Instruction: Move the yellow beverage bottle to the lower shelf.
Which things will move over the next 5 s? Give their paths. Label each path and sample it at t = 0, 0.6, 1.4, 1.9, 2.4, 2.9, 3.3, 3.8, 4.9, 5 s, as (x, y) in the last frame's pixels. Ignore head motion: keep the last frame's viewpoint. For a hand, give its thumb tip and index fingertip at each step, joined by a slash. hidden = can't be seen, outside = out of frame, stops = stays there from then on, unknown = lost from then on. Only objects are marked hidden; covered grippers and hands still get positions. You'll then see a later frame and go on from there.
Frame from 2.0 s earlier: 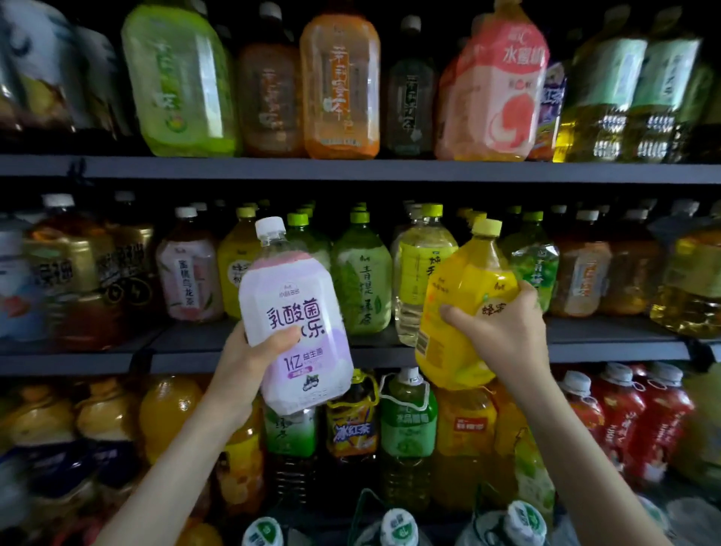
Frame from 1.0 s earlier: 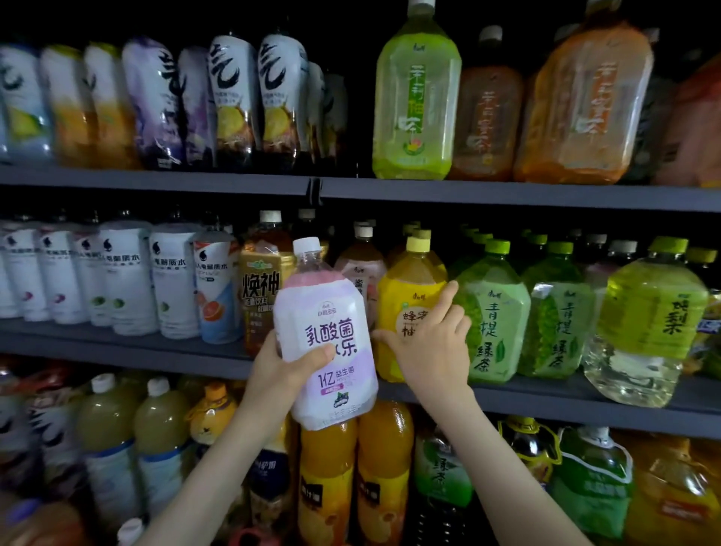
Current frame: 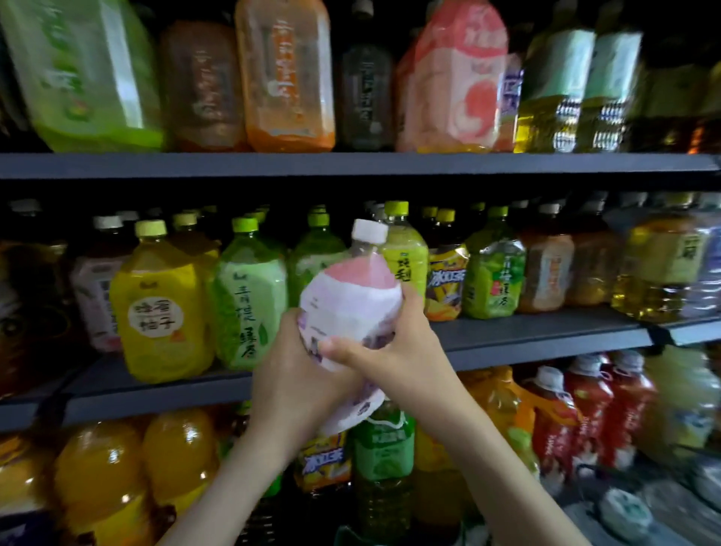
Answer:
white and lilac probiotic drink bottle: (349, 321) (519, 297) (402, 285) (410, 287) stops
clear pear drink bottle with lime-green label: (402, 253) (401, 270) (320, 320) (375, 378) (414, 377) (586, 287) outside outside (684, 84) (677, 90)
left hand: (373, 355)/(326, 319) (443, 270)/(359, 247) (353, 305)/(282, 289) (401, 382)/(346, 326) (418, 396)/(388, 323) (602, 312)/(516, 280) outside outside (616, 133)/(593, 60) (613, 138)/(590, 67)
right hand: (317, 345)/(370, 283) (501, 294)/(553, 262) (365, 289)/(438, 251) (357, 370)/(384, 323) (419, 357)/(415, 335) (569, 291)/(566, 290) outside outside (653, 117)/(672, 103) (651, 122)/(665, 110)

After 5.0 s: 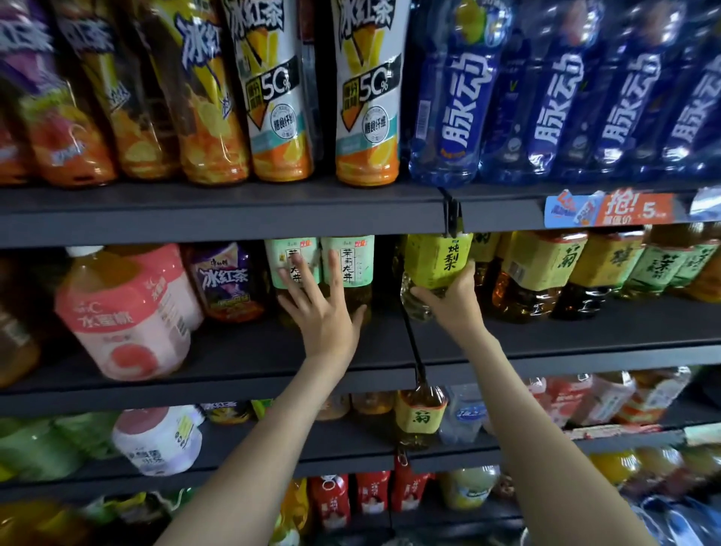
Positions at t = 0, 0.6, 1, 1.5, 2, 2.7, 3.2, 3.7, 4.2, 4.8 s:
amber chrysanthemum tea bottle with yellow label: (420, 413) (420, 413) (419, 407) (433, 469) (695, 415) outside (720, 305) (550, 289) (508, 279) (519, 277)
left hand: (363, 311)/(324, 253) (413, 427)/(407, 370) (381, 456)/(382, 405) (417, 524)/(403, 438) outside/(660, 337) outside (665, 363)/(692, 249) (525, 324)/(512, 276) (481, 315)/(453, 274) (455, 369)/(431, 322)
right hand: (412, 293)/(450, 266) (470, 415)/(498, 387) (398, 418)/(459, 403) (403, 479)/(443, 470) (688, 456)/outside outside (666, 333)/outside (516, 308)/(562, 275) (486, 302)/(528, 272) (516, 346)/(522, 303)

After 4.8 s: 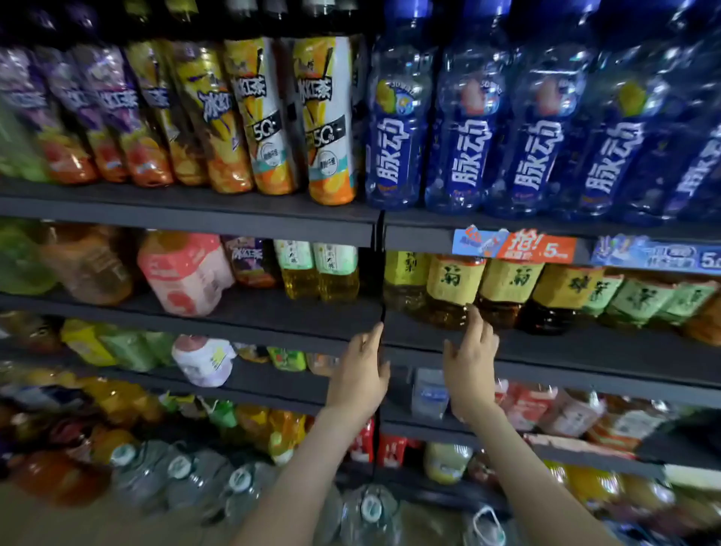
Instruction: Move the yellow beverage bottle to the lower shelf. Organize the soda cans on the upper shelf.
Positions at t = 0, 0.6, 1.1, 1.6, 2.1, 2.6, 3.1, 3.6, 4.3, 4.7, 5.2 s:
left hand: (386, 352)/(378, 313) (223, 434)/(229, 405) outside outside outside outside outside outside outside outside outside
right hand: (454, 346)/(469, 311) (254, 417)/(254, 396) outside outside outside outside outside outside outside outside outside

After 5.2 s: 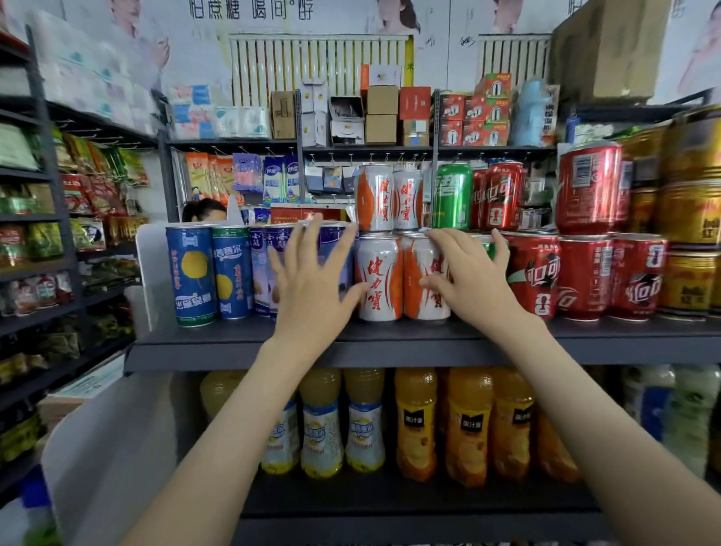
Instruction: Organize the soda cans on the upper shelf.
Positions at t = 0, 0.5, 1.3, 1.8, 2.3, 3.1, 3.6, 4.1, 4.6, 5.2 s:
milk tea bottle with navy and gold label: outside outside outside outside outside outside outside (703, 402) stops
left hand: (363, 279)/(347, 218) (391, 291)/(386, 237) (481, 463)/(443, 423) (487, 450)/(463, 409) (601, 475)/(588, 422) (657, 452)/(638, 396) (696, 469)/(688, 406) (694, 458)/(677, 399) outside outside
right hand: (422, 272)/(429, 225) (470, 266)/(489, 216) (548, 471)/(570, 442) (550, 459)/(587, 401) (612, 466)/(634, 420) (685, 451)/(700, 402) outside (715, 450)/(716, 410) outside outside

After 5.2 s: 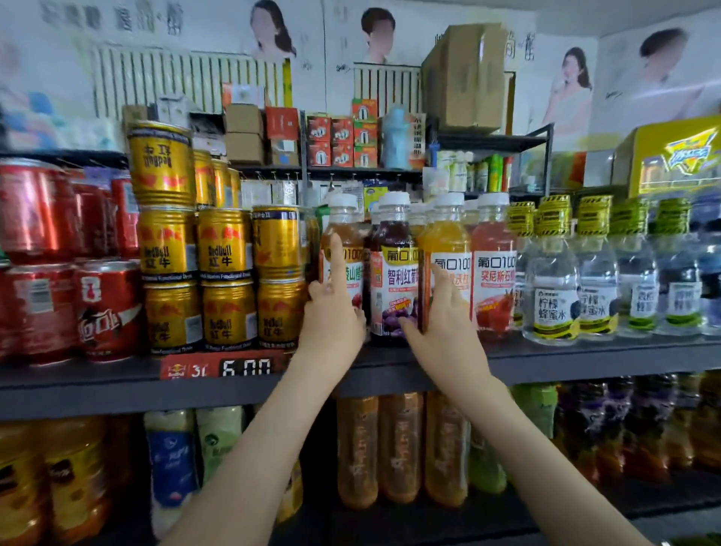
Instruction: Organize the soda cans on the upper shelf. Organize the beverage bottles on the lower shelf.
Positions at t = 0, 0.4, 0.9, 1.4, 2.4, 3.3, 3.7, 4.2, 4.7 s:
left hand: (360, 303)/(331, 233) (358, 309)/(324, 242) (363, 312)/(325, 243) (400, 313)/(384, 245) (519, 341)/(533, 283) (522, 493)/(544, 419) (526, 479)/(541, 418) outside outside
right hand: (402, 313)/(434, 258) (381, 317)/(410, 250) (380, 318)/(406, 248) (446, 323)/(463, 261) (547, 328)/(567, 273) (580, 479)/(604, 416) (572, 473)/(596, 410) outside/(677, 544) outside

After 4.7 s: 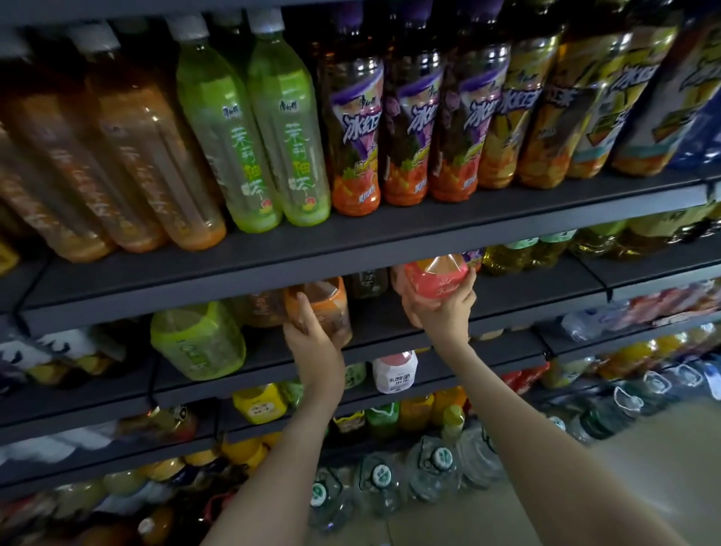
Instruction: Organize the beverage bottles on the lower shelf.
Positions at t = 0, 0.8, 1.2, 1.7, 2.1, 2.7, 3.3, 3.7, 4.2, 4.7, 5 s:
left hand: (337, 336)/(301, 292) (507, 351)/(477, 309) (692, 347)/(666, 297) outside outside (665, 272)/(679, 228) (631, 253)/(681, 213) (652, 248)/(684, 212) (640, 244)/(666, 210) (662, 237)/(653, 209) (676, 250)/(671, 229)
right hand: (401, 295)/(470, 271) (546, 342)/(590, 299) outside outside outside (697, 250)/outside (657, 243)/(707, 202) (652, 239)/(705, 201) (663, 237)/outside (656, 240)/(713, 198) (711, 251)/outside

